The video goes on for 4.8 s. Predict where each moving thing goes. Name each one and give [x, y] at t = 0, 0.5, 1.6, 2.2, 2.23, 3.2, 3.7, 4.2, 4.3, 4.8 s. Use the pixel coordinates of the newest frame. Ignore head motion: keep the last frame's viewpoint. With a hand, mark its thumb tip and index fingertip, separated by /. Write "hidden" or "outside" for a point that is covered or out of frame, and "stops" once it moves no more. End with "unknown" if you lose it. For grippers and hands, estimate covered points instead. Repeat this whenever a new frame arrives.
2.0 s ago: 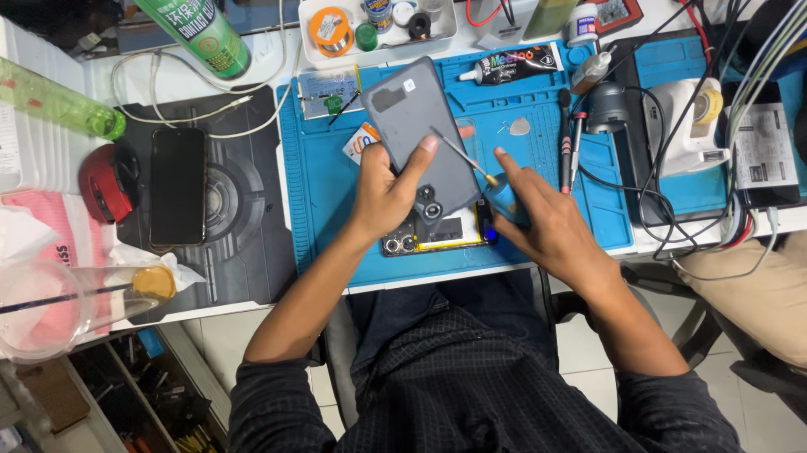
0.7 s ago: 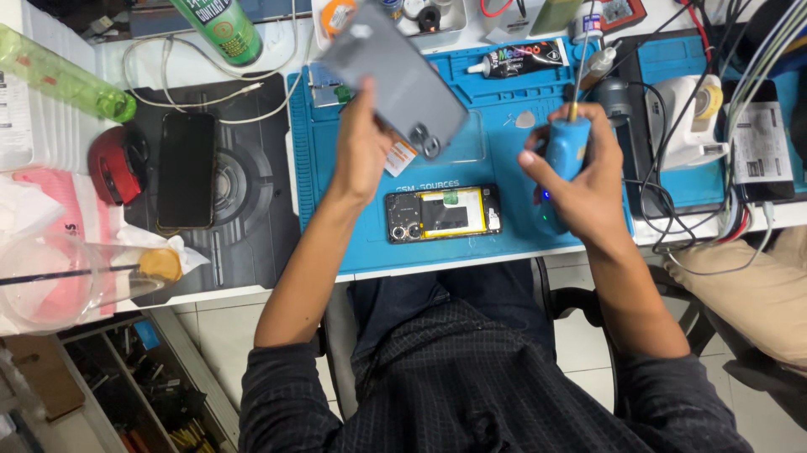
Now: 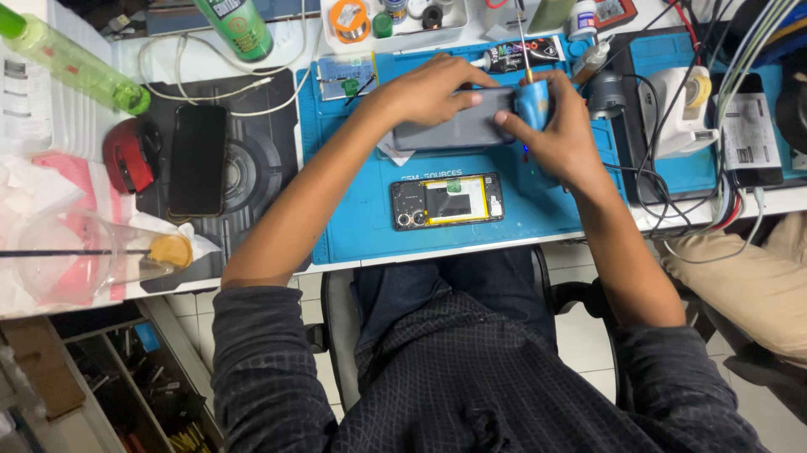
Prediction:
gray phone back cover: [456, 121] [469, 119] [422, 139] [444, 93] stops
blue rotary tool with metal rod: [535, 116] [549, 115] [478, 118] [533, 131] [537, 135] [538, 152] [507, 171] [486, 188] [485, 188] [484, 196]
opened phone with exposed battery: [446, 201] [446, 201] [446, 201] [446, 201] [446, 201] [463, 98] [439, 89] [390, 57] [388, 55] [379, 60]
orange and white business card: [395, 152] [390, 147] [274, 143] stops
left hand: [479, 102]/[494, 84] [378, 175]/[398, 111] [384, 188]/[364, 89] [424, 215]/[414, 145] [425, 226]/[416, 151] [448, 107]/[457, 67] [456, 122]/[420, 65] [436, 103]/[361, 24] [435, 103]/[358, 24] [428, 104]/[345, 28]
right hand: [500, 119]/[524, 88] [516, 111]/[537, 81] [460, 136]/[475, 88] [507, 150]/[522, 100] [507, 154]/[522, 104] [503, 148]/[532, 121] [488, 186]/[507, 104] [472, 203]/[482, 136] [472, 204]/[484, 133] [476, 214]/[488, 139]

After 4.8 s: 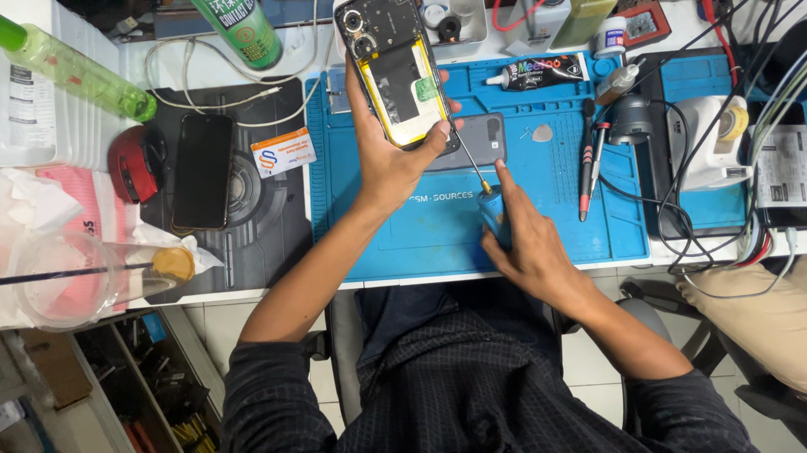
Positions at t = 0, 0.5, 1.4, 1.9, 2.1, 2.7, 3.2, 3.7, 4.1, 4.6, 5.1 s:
blue rotary tool with metal rod: [497, 219] [497, 217] [498, 210] [504, 208] [506, 205] [504, 209] [508, 204] [505, 208] [513, 198] [504, 211] [519, 196]
opened phone with exposed battery: [396, 79] [393, 77] [396, 79] [415, 87] [422, 88] [426, 93] [430, 104] [420, 106] [435, 120] [423, 118] [443, 139]
left hand: [444, 124]/[362, 44] [443, 119]/[361, 41] [443, 121]/[365, 41] [456, 134]/[388, 49] [461, 139]/[393, 49] [459, 132]/[409, 54] [462, 137]/[432, 85] [452, 129]/[422, 85] [465, 140]/[437, 93] [453, 130]/[430, 92] [472, 145]/[457, 108]
right hand: [487, 236]/[504, 162] [483, 237]/[491, 166] [485, 224]/[493, 164] [490, 219]/[499, 160] [492, 217]/[502, 157] [489, 220]/[499, 161] [491, 214]/[508, 150] [492, 219]/[503, 156] [498, 211]/[514, 147] [491, 223]/[504, 159] [506, 207]/[525, 142]

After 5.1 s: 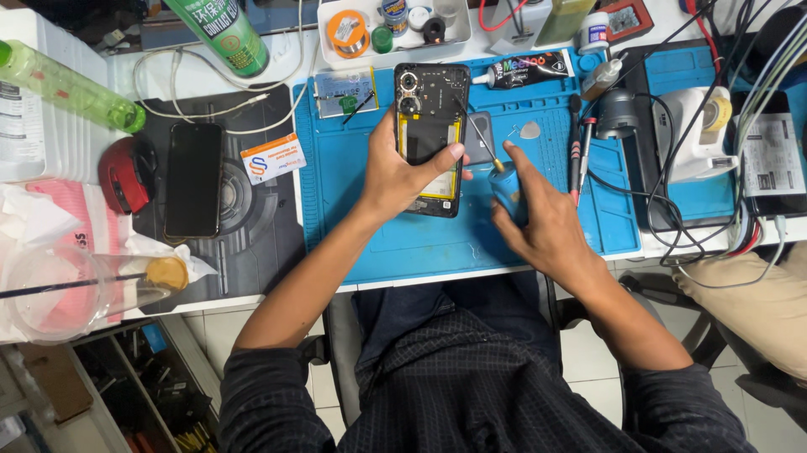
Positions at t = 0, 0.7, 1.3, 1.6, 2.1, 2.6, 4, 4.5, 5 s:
blue rotary tool with metal rod: [508, 195] [505, 197] [512, 193] [501, 204] [506, 197] [516, 190] [542, 192] [546, 203] [568, 192]
opened phone with exposed battery: [430, 140] [426, 151] [433, 155] [420, 147] [425, 155] [430, 168] [421, 171] [422, 181] [426, 200]
left hand: [459, 146]/[443, 109] [455, 146]/[437, 107] [463, 151]/[421, 81] [448, 136]/[408, 85] [454, 140]/[417, 94] [459, 154]/[427, 111] [459, 167]/[437, 116] [460, 178]/[443, 128] [466, 206]/[462, 151]
right hand: [495, 206]/[512, 141] [493, 208]/[507, 145] [499, 205]/[516, 143] [491, 218]/[500, 157] [498, 213]/[506, 153] [505, 203]/[516, 140] [528, 207]/[535, 148] [536, 222]/[531, 161] [553, 209]/[552, 145]

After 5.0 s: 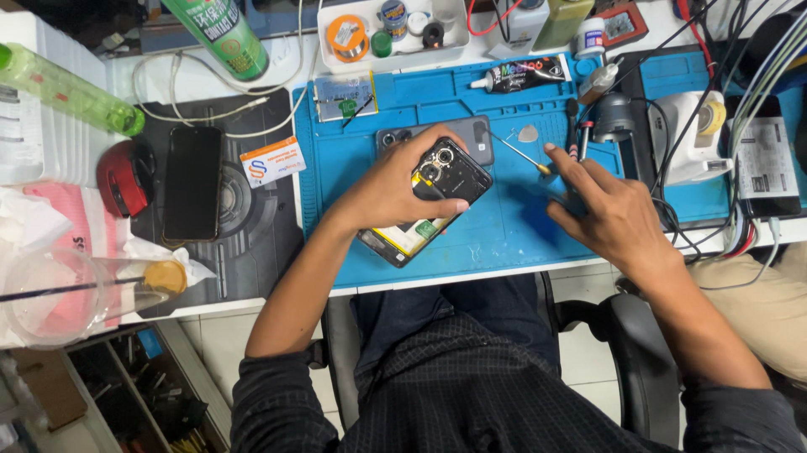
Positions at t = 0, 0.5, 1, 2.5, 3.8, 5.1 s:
blue rotary tool with metal rod: [565, 191] [556, 205] [552, 207] [550, 210] [553, 214] [541, 201]
right hand: [550, 209]/[549, 145] [550, 225]/[538, 168] [547, 225]/[531, 171] [544, 230]/[532, 174] [545, 229]/[535, 175] [534, 221]/[522, 162]

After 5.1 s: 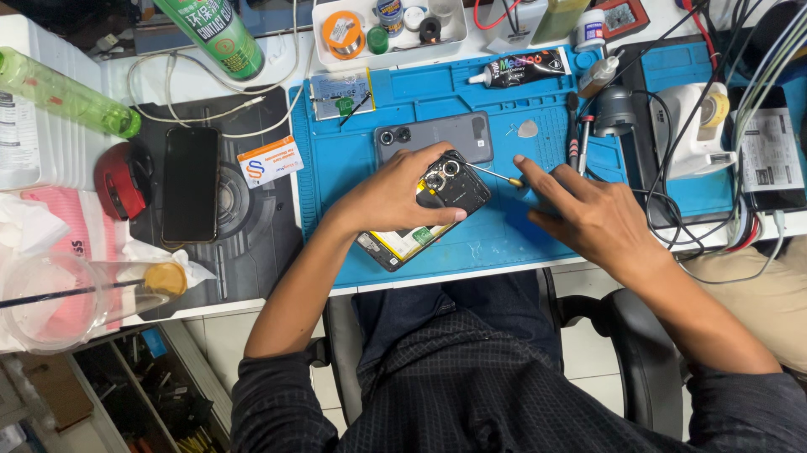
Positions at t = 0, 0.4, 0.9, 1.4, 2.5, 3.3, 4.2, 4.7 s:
blue rotary tool with metal rod: [540, 198] [539, 199] [537, 199] [551, 183] [540, 214] [511, 191] [491, 187] [496, 223]
opened phone with exposed battery: [422, 210] [423, 208] [423, 214] [427, 226] [426, 214] [426, 232] [403, 115] [381, 102]
left hand: [464, 220]/[456, 159] [461, 218]/[455, 165] [462, 225]/[457, 182] [464, 239]/[464, 191] [465, 224]/[456, 185] [467, 244]/[476, 148] [408, 142]/[422, 81] [399, 112]/[373, 72]
right hand: [533, 218]/[520, 158] [533, 219]/[519, 161] [533, 215]/[519, 158] [542, 203]/[532, 144] [532, 228]/[522, 167] [479, 219]/[488, 173] [463, 168]/[487, 146] [481, 229]/[506, 162]

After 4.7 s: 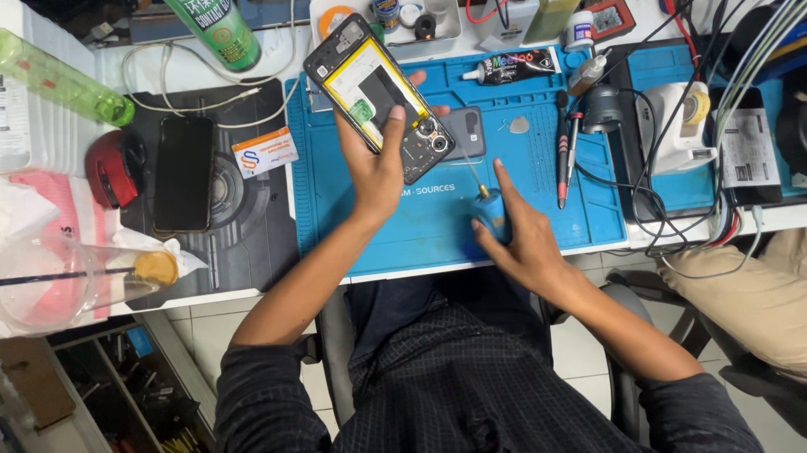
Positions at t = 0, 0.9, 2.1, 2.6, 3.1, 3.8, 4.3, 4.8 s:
blue rotary tool with metal rod: [492, 219] [491, 221] [506, 227] [514, 230] [512, 226] [513, 215] [511, 205] [508, 204]
opened phone with exposed battery: [378, 98] [380, 104] [395, 110] [392, 107] [402, 115] [420, 123] stops
left hand: [397, 108]/[371, 69] [407, 119]/[371, 77] [420, 124]/[402, 85] [416, 124]/[400, 84] [422, 130]/[414, 90] [439, 145]/[426, 95] stops
right hand: [477, 226]/[502, 158] [479, 236]/[502, 162] [495, 240]/[513, 166] [502, 246]/[520, 175] [502, 242]/[517, 169] [503, 233]/[516, 158] [503, 221]/[518, 144] [500, 220]/[514, 145]

